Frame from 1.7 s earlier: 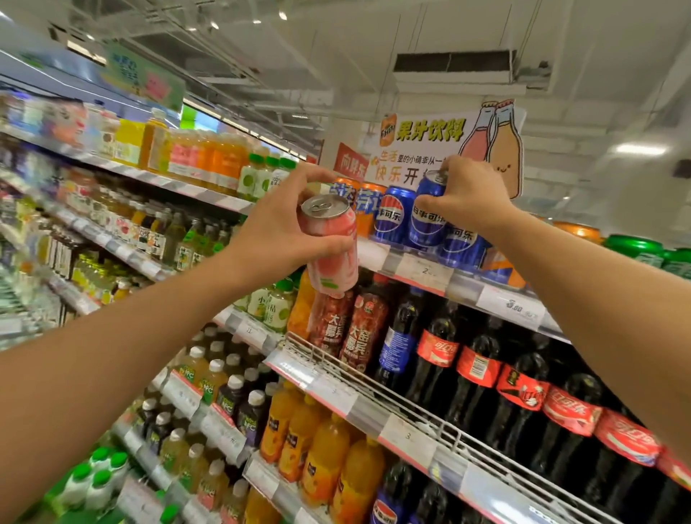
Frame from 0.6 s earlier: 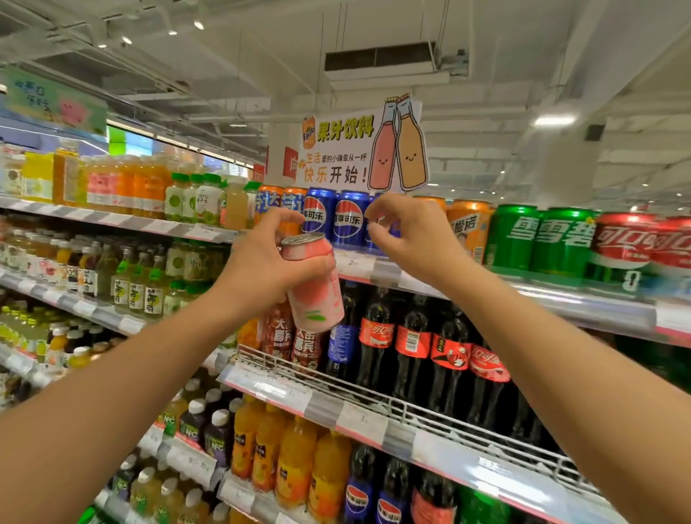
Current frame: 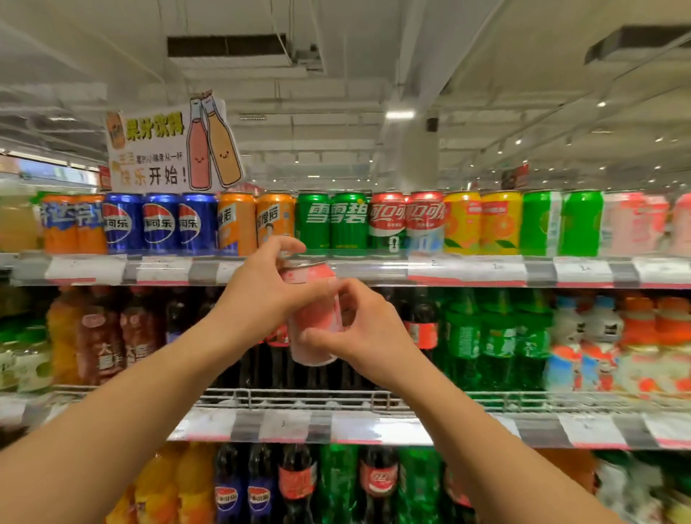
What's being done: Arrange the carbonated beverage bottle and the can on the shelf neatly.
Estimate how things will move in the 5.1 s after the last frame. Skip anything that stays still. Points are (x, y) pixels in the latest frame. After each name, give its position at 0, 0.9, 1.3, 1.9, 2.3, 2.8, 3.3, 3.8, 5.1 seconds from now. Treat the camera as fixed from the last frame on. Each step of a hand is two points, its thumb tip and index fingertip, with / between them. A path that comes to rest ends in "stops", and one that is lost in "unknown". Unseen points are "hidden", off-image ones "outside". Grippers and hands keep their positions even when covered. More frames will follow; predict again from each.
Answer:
pink peach drink can: (313, 311) outside outside (673, 212) (663, 221) stops
left hand: (344, 283)/(312, 244) (622, 316)/(598, 277) (629, 326)/(605, 275) (635, 336)/(597, 282) (629, 328)/(598, 281) (622, 329)/(591, 285) (626, 322)/(593, 288) (678, 226)/(678, 199) (665, 210)/(639, 189)
right hand: (302, 337)/(320, 299) outside outside (670, 229)/outside (654, 238)/outside (652, 235)/outside (666, 233)/outside outside outside

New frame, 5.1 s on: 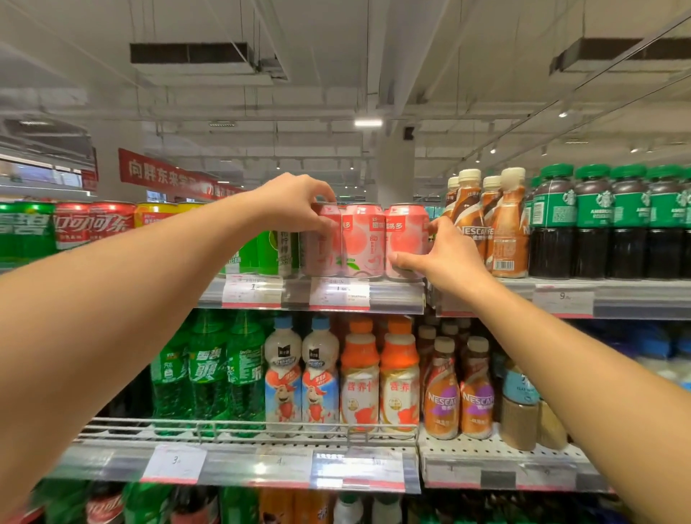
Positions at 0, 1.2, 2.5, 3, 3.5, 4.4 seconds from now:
green Sprite bottle with yellow cap: hidden (147, 493) (147, 493) (147, 493) (147, 493) (141, 522)
Coca-Cola bottle with yellow cap: hidden (196, 519) (196, 519) (196, 519) outside outside
left hand: (338, 224)/(335, 201) (276, 397)/(276, 367) outside outside outside (53, 475)/(54, 478)
right hand: (387, 256)/(422, 231) (347, 401)/(349, 371) outside outside (147, 511)/(157, 523) (156, 499)/(177, 512)

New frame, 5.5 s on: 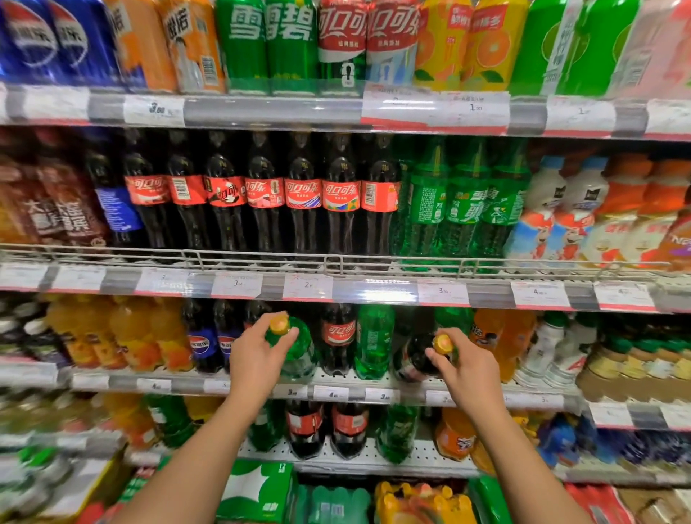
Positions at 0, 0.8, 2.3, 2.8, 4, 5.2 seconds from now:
green Sprite bottle with yellow cap: (293, 346) (236, 387) (207, 402) (220, 405) (430, 374) (416, 340)
Coca-Cola bottle with yellow cap: (422, 355) (342, 377) (277, 337) (282, 333) (315, 322) hidden
left hand: (295, 331)/(290, 317) (222, 356)/(219, 358) (205, 372)/(205, 364) (223, 371)/(221, 369) (391, 318)/(393, 299) (366, 335)/(366, 294)
right hand: (429, 349)/(436, 338) (365, 346)/(373, 348) (285, 307)/(299, 324) (292, 304)/(297, 308) (412, 390)/(437, 357) (396, 348)/(430, 343)

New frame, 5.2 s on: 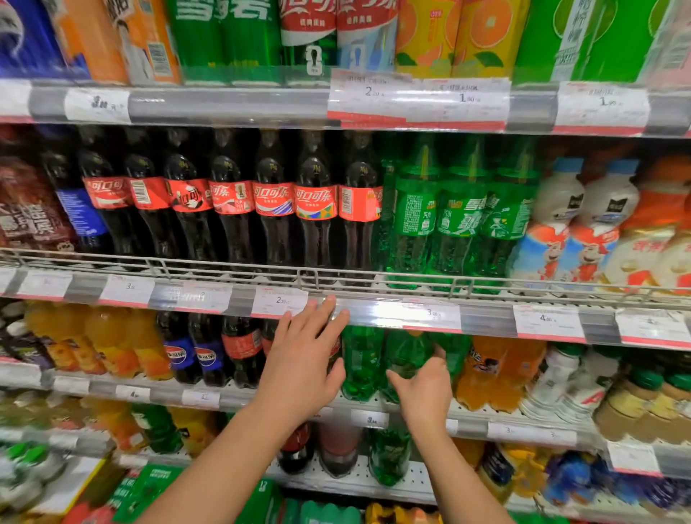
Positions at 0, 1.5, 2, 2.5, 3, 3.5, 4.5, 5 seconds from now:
left hand: (339, 361)/(343, 313) (344, 355)/(346, 307) (340, 359)/(346, 312) (341, 359)/(347, 312) (338, 359)/(345, 312) (339, 359)/(344, 310) outside/(188, 505) outside
right hand: (382, 370)/(421, 366) (385, 336)/(411, 360) (397, 346)/(415, 360) (451, 342)/(470, 338) (449, 327)/(462, 357) (444, 343)/(471, 355) outside/(308, 487) outside

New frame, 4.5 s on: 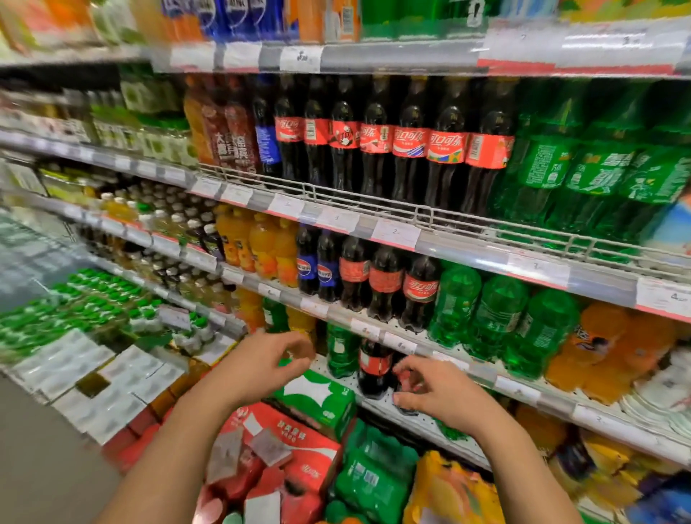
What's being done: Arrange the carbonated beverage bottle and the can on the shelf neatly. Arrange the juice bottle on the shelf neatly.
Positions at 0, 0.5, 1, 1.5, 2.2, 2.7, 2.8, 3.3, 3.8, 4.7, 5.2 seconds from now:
NFC juice bottle with pink label and white cap: hidden (148, 12) (148, 12) (148, 12) (148, 12) (148, 12) (148, 12) (148, 12) (148, 13) (73, 92) (94, 170)
left hand: (310, 359)/(313, 346) (146, 386)/(164, 364) outside/(28, 386) (52, 323)/(80, 310) (113, 224)/(133, 216) (91, 102)/(106, 89) (86, 78)/(97, 59) (109, 83)/(110, 54) (115, 85)/(111, 54) (63, 144)/(77, 137) (85, 198)/(97, 196)
right hand: (393, 395)/(393, 372) (238, 403)/(254, 375) (61, 406)/(93, 378) (110, 317)/(129, 303) (137, 233)/(151, 225) (117, 129)/(132, 123) (113, 99)/(125, 93) (110, 7)/(123, 1) (131, 21)/(148, 5) (48, 99)/(78, 83) (79, 174)/(96, 160)

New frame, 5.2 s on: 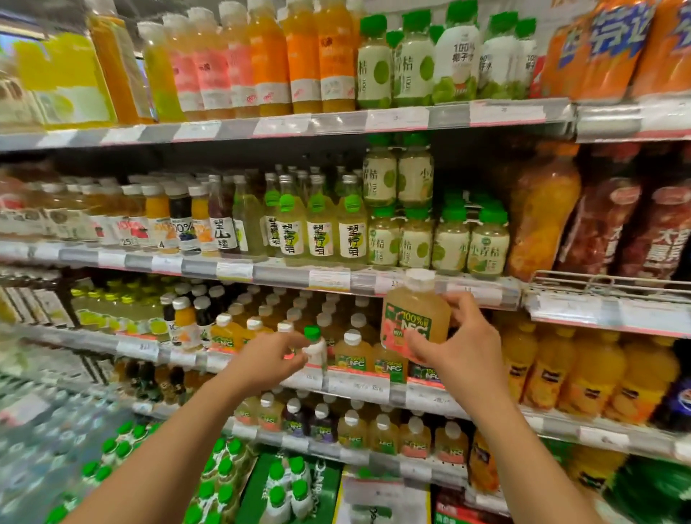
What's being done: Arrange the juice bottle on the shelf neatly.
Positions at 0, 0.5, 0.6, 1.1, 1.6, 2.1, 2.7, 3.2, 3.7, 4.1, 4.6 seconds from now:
NFC juice bottle with pink label and white cap: (415, 317) (389, 330) (393, 329) (382, 335) (340, 332) (309, 334) (313, 341) (316, 345) (331, 337) hidden hidden
white coconut water bottle with green cap: (313, 348) (314, 345) (316, 346) (320, 347) (290, 332) (248, 340) (253, 345) (255, 353) (295, 356) (354, 345) (458, 237)
left hand: (307, 354)/(310, 342) (314, 335)/(319, 313) (311, 338)/(316, 317) (315, 347)/(318, 324) (285, 330)/(280, 314) (241, 339)/(236, 322) (246, 344)/(241, 325) (251, 347)/(246, 329) (294, 334)/(284, 322) (355, 323)/(348, 304) (424, 179)/(429, 146)
right hand: (401, 332)/(433, 300) (377, 344)/(400, 317) (381, 344)/(403, 316) (372, 350)/(392, 323) (335, 345)/(352, 317) (307, 342)/(323, 323) (313, 348)/(327, 334) (328, 347)/(331, 333) (301, 361)/(311, 338) (341, 363)/(348, 330) (435, 253)/(456, 214)

